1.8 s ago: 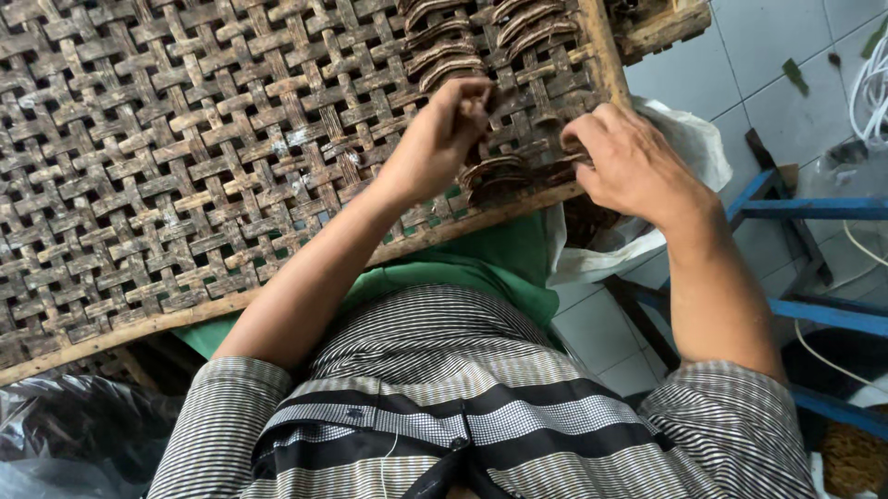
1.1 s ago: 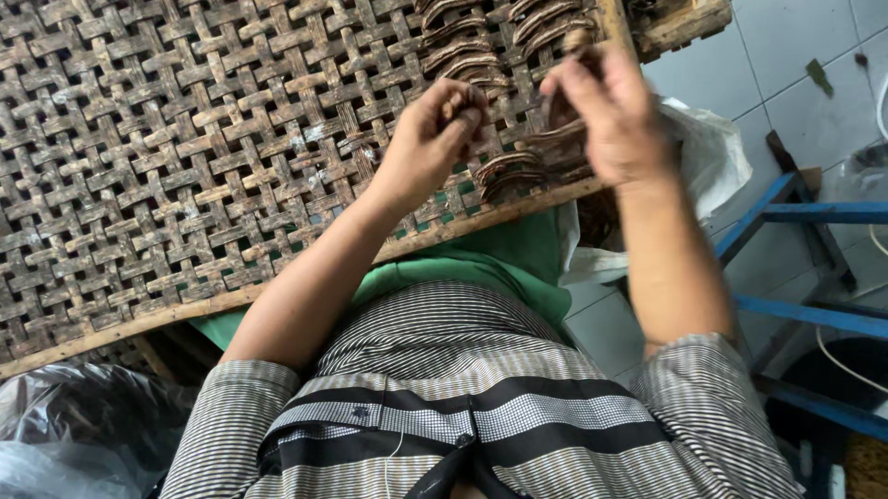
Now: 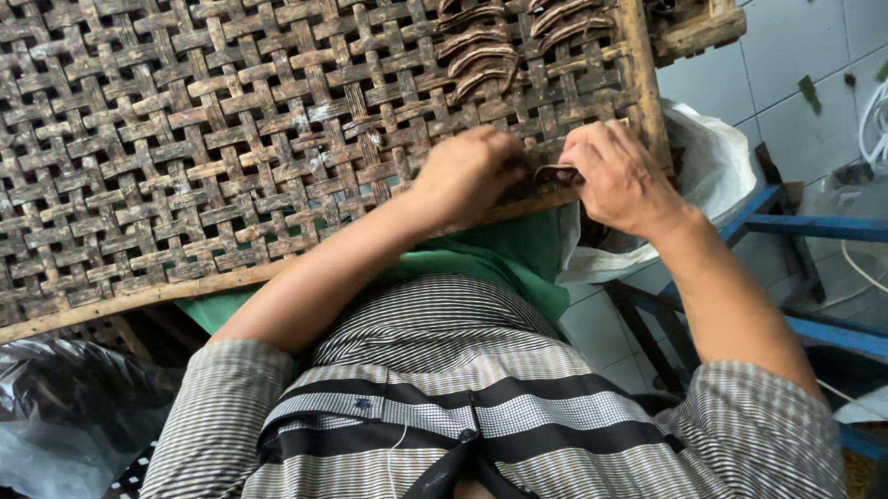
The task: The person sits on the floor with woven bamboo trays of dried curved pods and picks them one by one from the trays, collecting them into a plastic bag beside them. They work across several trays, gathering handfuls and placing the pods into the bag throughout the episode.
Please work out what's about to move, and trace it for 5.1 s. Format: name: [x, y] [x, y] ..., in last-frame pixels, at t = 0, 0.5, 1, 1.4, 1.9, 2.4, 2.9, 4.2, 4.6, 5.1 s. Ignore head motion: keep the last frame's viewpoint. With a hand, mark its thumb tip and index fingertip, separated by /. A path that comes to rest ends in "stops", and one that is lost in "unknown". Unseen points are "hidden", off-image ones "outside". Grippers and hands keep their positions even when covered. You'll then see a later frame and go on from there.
large handful of dried brown pods: [511, 166] [529, 190] [521, 80] [490, 77] [497, 85] [478, 108] [419, 79] [498, 60] [498, 66] [405, 49]
small bamboo stick: [552, 169] [558, 167] [560, 170] hidden hidden hidden hidden [574, 5] [614, 29] [621, 54]
left hand: [521, 178]/[518, 154] [521, 205]/[522, 179] [525, 72]/[520, 47] [467, 74]/[478, 51] [505, 100]/[496, 53] [483, 40]/[503, 53] [430, 38]/[424, 48] [479, 70]/[489, 32] [478, 65]/[487, 30] [429, 38]/[415, 37]
right hand: [585, 167]/[565, 157] [585, 167]/[566, 155] [590, 177]/[572, 161] [622, 64]/[625, 64] outside outside outside [595, 24]/outside [632, 80]/[639, 42] [623, 86]/[629, 56]

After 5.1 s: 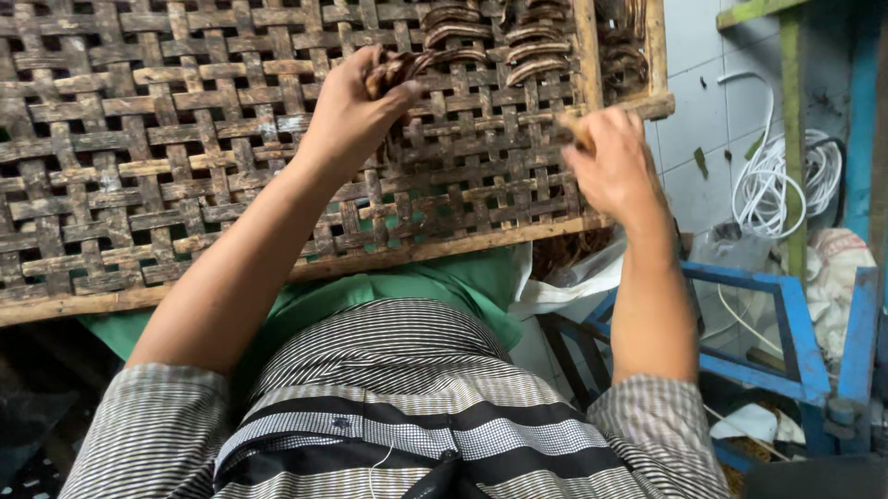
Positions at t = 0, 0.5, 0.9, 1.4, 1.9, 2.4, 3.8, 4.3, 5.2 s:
large handful of dried brown pods: [391, 90] [243, 130] [243, 160] [469, 71] [480, 49] [480, 44] [242, 91] [84, 142] [230, 80]
small bamboo stick: [570, 123] [534, 66] [527, 64] [523, 41] [526, 21] outside outside hidden hidden
left hand: [415, 85]/[401, 80] [217, 87]/[240, 88] [241, 122]/[246, 119] [458, 75]/[467, 44] [471, 52]/[475, 24] [469, 41]/[470, 23] [225, 49]/[244, 43] [1, 93]/[57, 72] outside/[160, 14]
right hand: [570, 150]/[576, 126] [541, 86]/[542, 65] [539, 87]/[541, 65] [542, 56]/[526, 29] [538, 42]/[543, 10] [560, 12]/outside outside unknown

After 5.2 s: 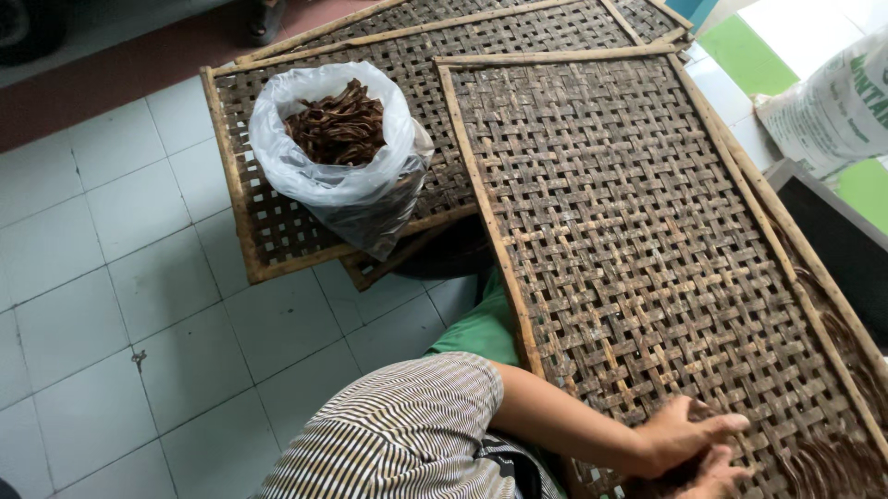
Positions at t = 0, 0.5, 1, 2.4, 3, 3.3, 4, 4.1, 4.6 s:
large handful of dried brown pods: [683, 450] [721, 434] [693, 414] [344, 118] [322, 112] [324, 115] hidden hidden hidden
left hand: [751, 425]/[720, 428] [756, 446]/[730, 422] [722, 400]/[717, 392] [364, 96]/[333, 88] [342, 95]/[277, 75] [335, 94]/[278, 113] [339, 119]/[272, 93] [329, 115]/[265, 88] [270, 153]/[246, 155]
right hand: [696, 452]/[729, 446] [706, 457]/[728, 463] [677, 447]/[708, 447] [645, 437]/[680, 422] [634, 424]/[667, 408] [635, 427]/[668, 411] [667, 456]/[732, 452] [667, 458]/[727, 451] [668, 471]/[715, 461]

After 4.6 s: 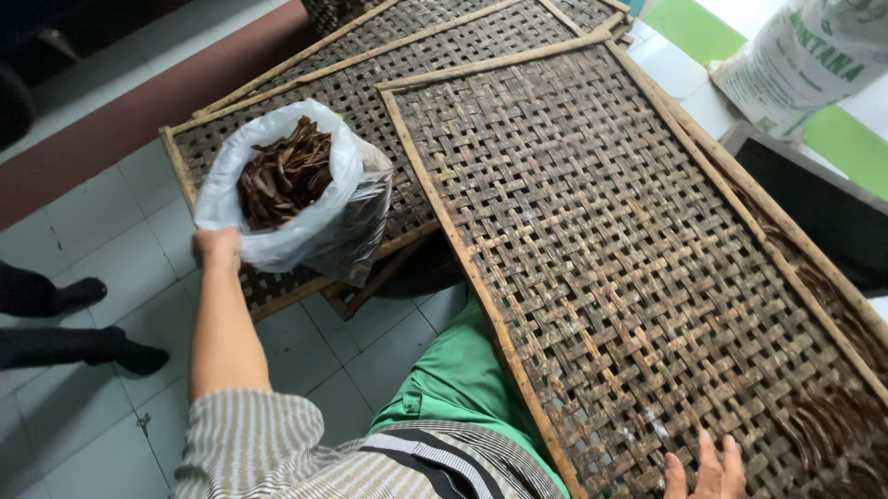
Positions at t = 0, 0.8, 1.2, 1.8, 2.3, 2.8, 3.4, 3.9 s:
small handful of dried brown pods: [821, 432] [821, 432] [827, 438] [833, 436] [832, 434] [832, 428] [854, 426] [849, 414]
translucent plastic bag of pods: [291, 191] [397, 226] stops
left hand: [222, 201]/[199, 207] [601, 326]/[629, 288] [653, 464]/[692, 439] [653, 447]/[690, 438] [666, 437]/[693, 428] [665, 438]/[690, 429] [667, 436]/[690, 428] [673, 435]/[694, 426]
right hand: [670, 451]/[712, 434] outside [807, 452]/[810, 436] [819, 450]/[828, 436] [807, 452]/[820, 437] [850, 450]/[851, 439] [854, 447]/[865, 435] [857, 429]/[878, 417]

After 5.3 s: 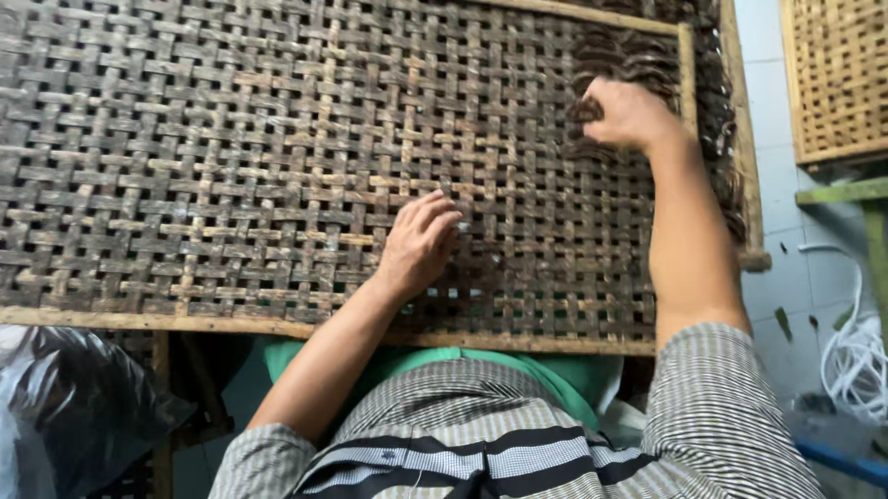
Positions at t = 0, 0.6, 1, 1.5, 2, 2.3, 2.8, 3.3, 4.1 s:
small handful of dried brown pods: [591, 107] [587, 127] [588, 111] [596, 124] [602, 90] [584, 110] [483, 209] [482, 202] [486, 195]
left hand: [453, 231]/[457, 213] [461, 224]/[468, 206] [457, 225]/[465, 209] [463, 237]/[473, 221] [472, 229]/[483, 213] [509, 214]/[504, 179] [466, 174]/[486, 162] [481, 180]/[486, 150] [483, 180]/[492, 144]
right hand: [591, 125]/[590, 108] [584, 150]/[594, 123] [586, 118]/[593, 95] [603, 141]/[611, 121] [616, 103]/[613, 79] [588, 136]/[586, 118] [569, 115]/[560, 105] [613, 66]/[607, 54] [605, 9]/outside

